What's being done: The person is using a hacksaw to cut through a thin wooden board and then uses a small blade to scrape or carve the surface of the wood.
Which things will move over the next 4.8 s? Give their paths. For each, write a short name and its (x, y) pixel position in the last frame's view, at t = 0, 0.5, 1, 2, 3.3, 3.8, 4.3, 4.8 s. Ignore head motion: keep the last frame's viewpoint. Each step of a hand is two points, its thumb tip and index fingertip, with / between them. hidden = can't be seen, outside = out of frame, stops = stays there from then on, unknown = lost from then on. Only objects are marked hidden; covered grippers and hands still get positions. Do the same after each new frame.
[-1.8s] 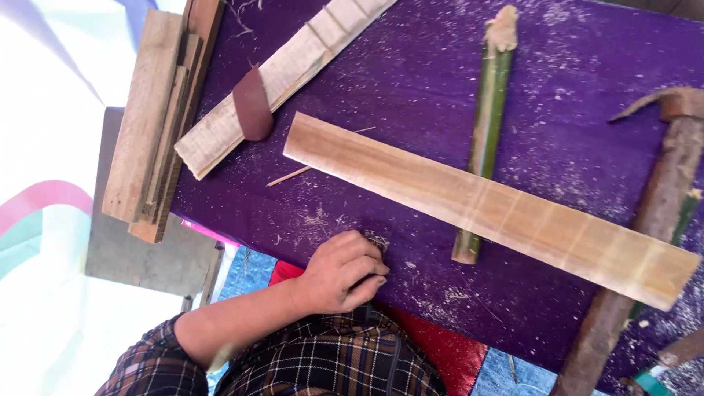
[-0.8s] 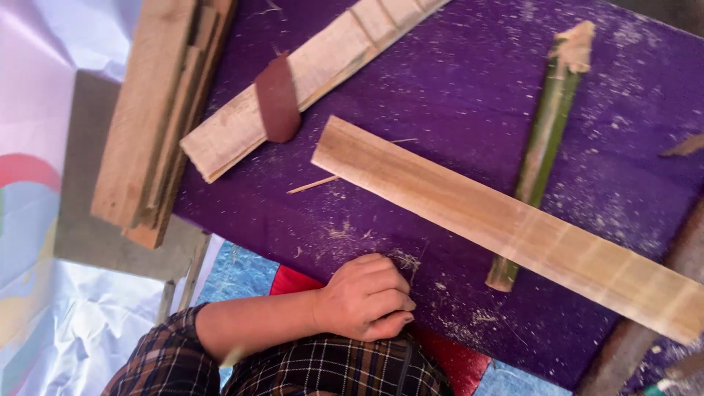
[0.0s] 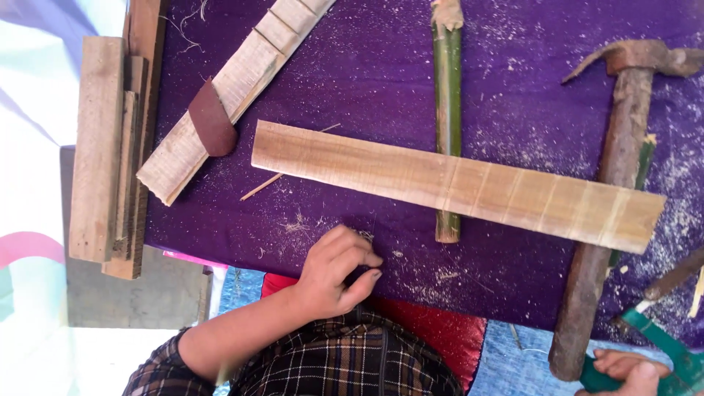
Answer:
green hacksaw: (676, 350) outside outside outside outside outside outside outside
thin smooth wooden board: (453, 185) (453, 185) (439, 183) (436, 153) (429, 150) (429, 150) (431, 148) (432, 144)
left hand: (379, 269)/(376, 264) (423, 252)/(423, 202) (446, 281)/(443, 225) (594, 180)/(549, 181) (573, 158)/(538, 171) (572, 159)/(537, 181) (572, 163)/(539, 169) (571, 158)/(539, 171)
right hand: (579, 392)/(616, 375) (649, 372)/outside outside outside outside (626, 366)/(619, 340) (620, 364)/(614, 353) outside

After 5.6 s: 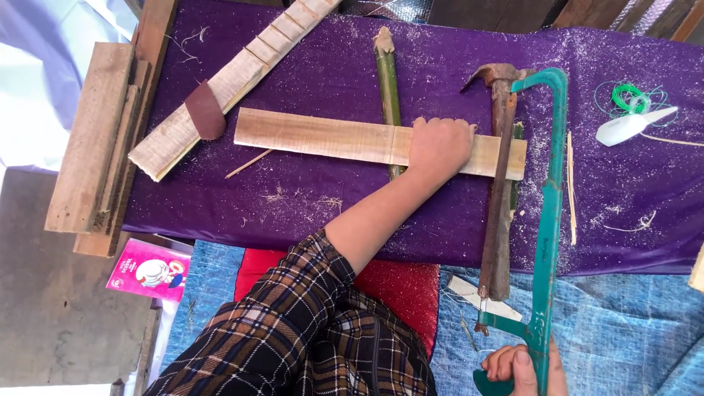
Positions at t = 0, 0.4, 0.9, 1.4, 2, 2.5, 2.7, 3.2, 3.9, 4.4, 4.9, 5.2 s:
green hacksaw: (551, 220) (554, 223) (551, 224) (550, 224) (543, 204) (543, 165) (541, 184) (522, 205) (532, 194) (552, 223) (550, 172) (552, 160)
left hand: (471, 127)/(457, 141) (472, 127)/(456, 141) (471, 127)/(458, 139) (471, 126)/(456, 143) (470, 126)/(458, 139) (465, 128)/(451, 136) (454, 128)/(450, 137) stops
right hand: (520, 343)/(519, 345) (524, 348)/(508, 371) (526, 348)/(527, 339) (526, 347)/(527, 334) (514, 315)/(532, 284) (515, 254)/(530, 230) (516, 286)/(536, 255) (503, 313)/(513, 282) (516, 300)/(521, 274) (540, 346)/(551, 310) (530, 270)/(523, 260) (525, 252)/(521, 253)

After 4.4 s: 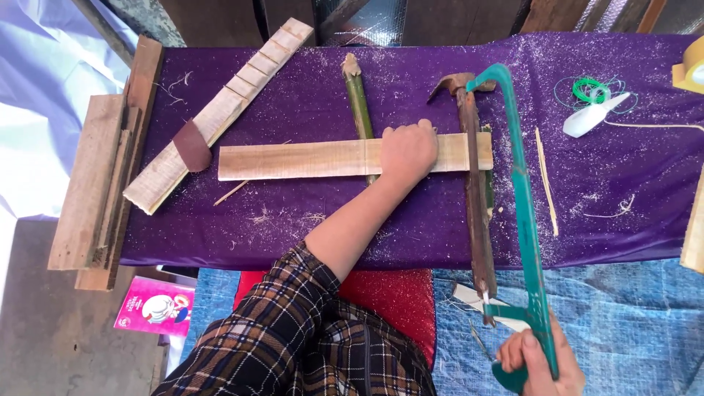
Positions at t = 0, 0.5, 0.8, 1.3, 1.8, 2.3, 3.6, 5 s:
green hacksaw: (525, 215) (513, 166) (513, 154) (518, 212) (524, 192) (514, 170) (497, 182) (498, 201)
right hand: (528, 337)/(536, 300) (508, 262)/(501, 253) (501, 244)/(498, 246) (515, 324)/(513, 306) (519, 299)/(515, 302) (503, 276)/(500, 266) (486, 285)/(483, 273) (487, 308)/(483, 318)

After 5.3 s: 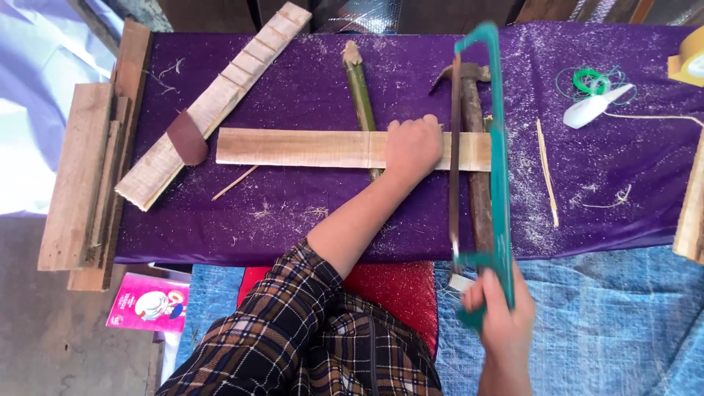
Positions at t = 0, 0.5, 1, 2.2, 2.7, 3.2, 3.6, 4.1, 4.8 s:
green hacksaw: (499, 171) (504, 150) (506, 186) (560, 174) (546, 167) (530, 158) (516, 151) (517, 163) (521, 193)
thin smooth wooden board: (356, 148) (356, 148) (359, 147) (370, 142) (374, 138) (368, 140) (356, 137) (342, 142) (357, 143)
left hand: (427, 129)/(429, 139) (426, 128)/(427, 139) (424, 129)/(425, 138) (435, 132)/(435, 131) (446, 148)/(438, 126) (448, 129)/(435, 131) (428, 132)/(430, 123) (423, 128)/(405, 139) (417, 129)/(408, 139)
right hand: (489, 271)/(483, 259) (493, 239)/(486, 244) (498, 285)/(487, 282) (504, 292)/(485, 311) unknown

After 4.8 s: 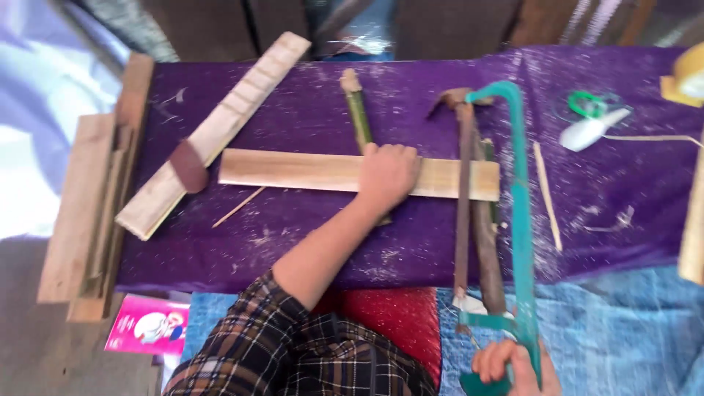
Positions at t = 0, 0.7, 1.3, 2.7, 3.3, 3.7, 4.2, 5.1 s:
green hacksaw: (521, 225) (504, 203) (511, 232) (487, 216) (471, 157) (478, 189) (465, 188) (480, 222)
left hand: (417, 158)/(408, 167) (421, 155)/(404, 169) (417, 153)/(404, 167) (400, 154)/(403, 168) stops
right hand: (517, 345)/(503, 346) (502, 303)/(493, 308) (509, 348)/(505, 342) (485, 325)/(475, 356) (468, 254)/(461, 253) (474, 296)/(469, 274) (461, 298)/(453, 308) (482, 337)/(481, 308)

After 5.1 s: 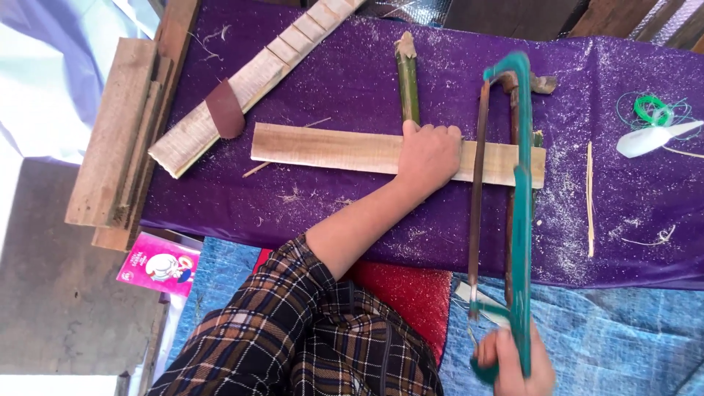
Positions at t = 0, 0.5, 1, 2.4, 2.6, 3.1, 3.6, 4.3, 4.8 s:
green hacksaw: (523, 215) (565, 208) (592, 204) (549, 194) stops
small reddish-brown sandpaper piece: (224, 110) (224, 110) (230, 104) (403, 191) (413, 196) (389, 190) (512, 153) (382, 154) (338, 144)
thin smooth wooden board: (395, 154) (405, 153) (400, 154) (400, 154) (400, 154) (400, 154) (399, 152) (405, 162) (410, 160)
left hand: (446, 137)/(446, 155) (466, 137)/(467, 132) (248, 133)/(211, 109) (396, 209)/(392, 187) (394, 211)/(393, 193) (376, 201)/(372, 171) (310, 153)/(282, 126) (262, 142)/(255, 119) (264, 141)/(261, 121)

